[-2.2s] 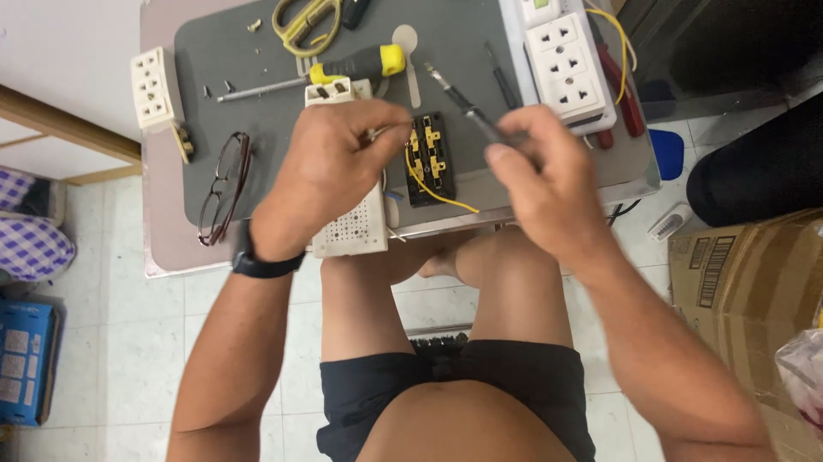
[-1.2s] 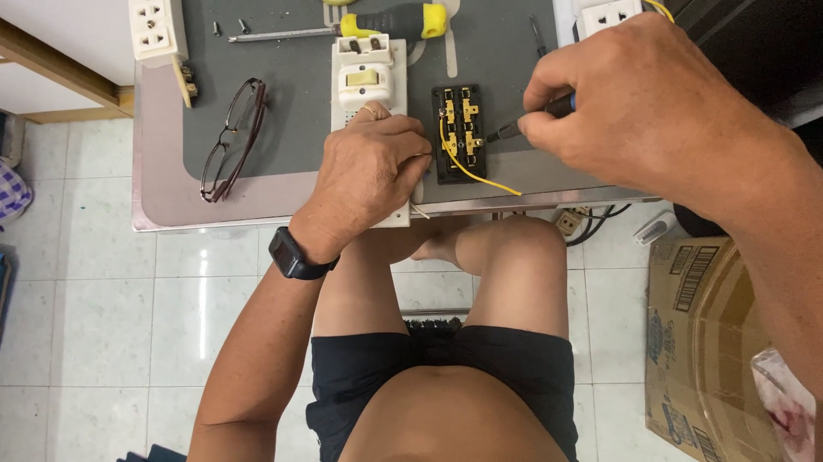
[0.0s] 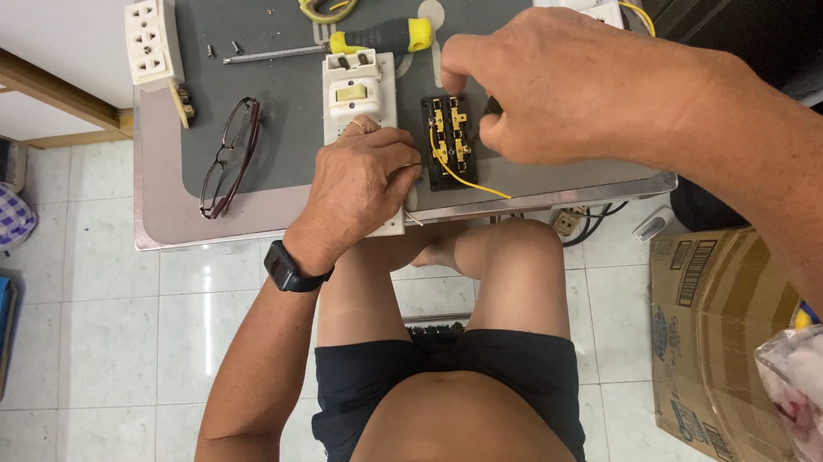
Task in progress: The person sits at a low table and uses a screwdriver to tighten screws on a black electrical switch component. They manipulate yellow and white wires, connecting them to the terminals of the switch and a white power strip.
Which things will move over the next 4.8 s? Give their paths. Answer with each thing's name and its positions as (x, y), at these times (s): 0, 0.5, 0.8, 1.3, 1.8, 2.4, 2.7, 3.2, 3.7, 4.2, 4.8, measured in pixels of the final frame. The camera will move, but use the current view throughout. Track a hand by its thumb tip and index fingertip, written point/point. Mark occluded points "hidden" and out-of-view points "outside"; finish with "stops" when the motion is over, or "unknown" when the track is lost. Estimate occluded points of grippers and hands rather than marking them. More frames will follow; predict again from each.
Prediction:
slim black screwdriver with blue cap: (491, 108) hidden hidden hidden (506, 114) (528, 204) (517, 204) (506, 234) (500, 251) (488, 253) (489, 263)
short white wire: hidden hidden hidden (418, 133) (430, 121) (494, 142) (503, 71) (540, 87) (563, 173) (514, 201) (509, 208)
left hand: (413, 160)/(416, 170) (412, 160)/(415, 167) (412, 158)/(417, 159) (407, 124)/(426, 125) (423, 117)/(408, 115) (504, 110)/(478, 97) (498, 143)/(489, 107) (506, 167)/(454, 194) (473, 145)/(470, 161) (459, 147)/(461, 141) (452, 138)/(468, 137)
right hand: (495, 113)/(465, 95) (465, 111)/(466, 87) (476, 102)/(461, 80) (456, 103)/(459, 24) (498, 20)/(499, 6) (480, 131)/(497, 155) (504, 122)/(500, 134) (512, 148)/(509, 167) (515, 180)/(517, 182) (501, 208)/(494, 215) (495, 213)/(492, 236)

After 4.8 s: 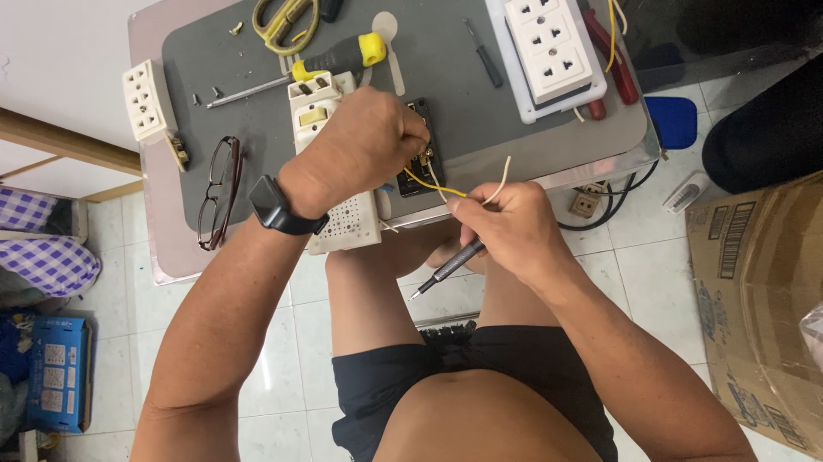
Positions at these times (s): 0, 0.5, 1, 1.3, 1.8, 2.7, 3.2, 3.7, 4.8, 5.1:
slim black screwdriver with blue cap: (458, 259) (465, 251) (499, 202) (485, 143) (439, 123) (474, 124) (499, 124) (460, 103) (423, 113) hidden
short white wire: (476, 201) (479, 199) (472, 137) (450, 108) (419, 105) (384, 66) (386, 62) (377, 62) hidden hidden
left hand: (412, 140)/(429, 137) (425, 142)/(432, 150) (424, 137)/(415, 153) (420, 132)/(411, 152) (420, 132)/(413, 149) (421, 131)/(393, 145) (421, 135)/(401, 149) (413, 132)/(399, 150) (411, 136)/(392, 134) (412, 137)/(390, 138)
right hand: (457, 208)/(458, 232) (468, 201)/(469, 223) (485, 131)/(511, 155) (456, 86)/(492, 92) (412, 93)/(435, 87) (451, 55)/(457, 42) (498, 128)/(475, 109) (444, 113)/(438, 75) (389, 123)/(446, 105) (396, 121)/(456, 90)

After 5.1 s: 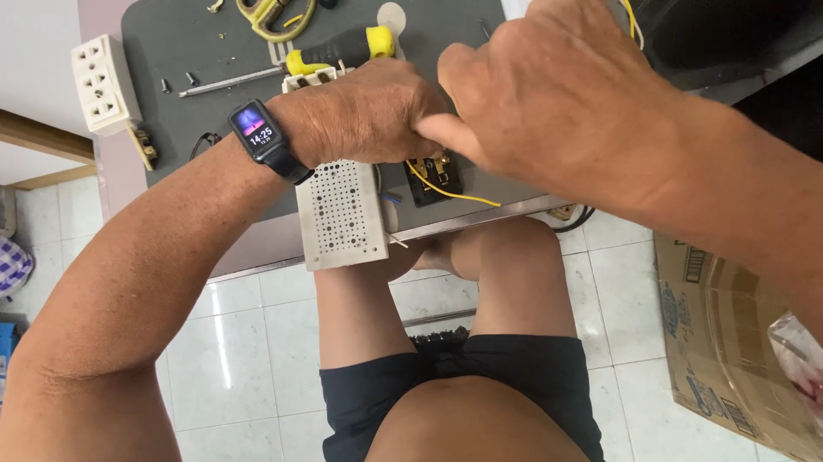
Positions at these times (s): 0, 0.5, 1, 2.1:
left hand: (431, 141)/(408, 141) (437, 145)/(414, 145) (416, 132)/(400, 135) (436, 140)/(426, 137)
right hand: (429, 126)/(508, 99) (441, 125)/(435, 115) (413, 119)/(408, 81) (448, 130)/(480, 95)

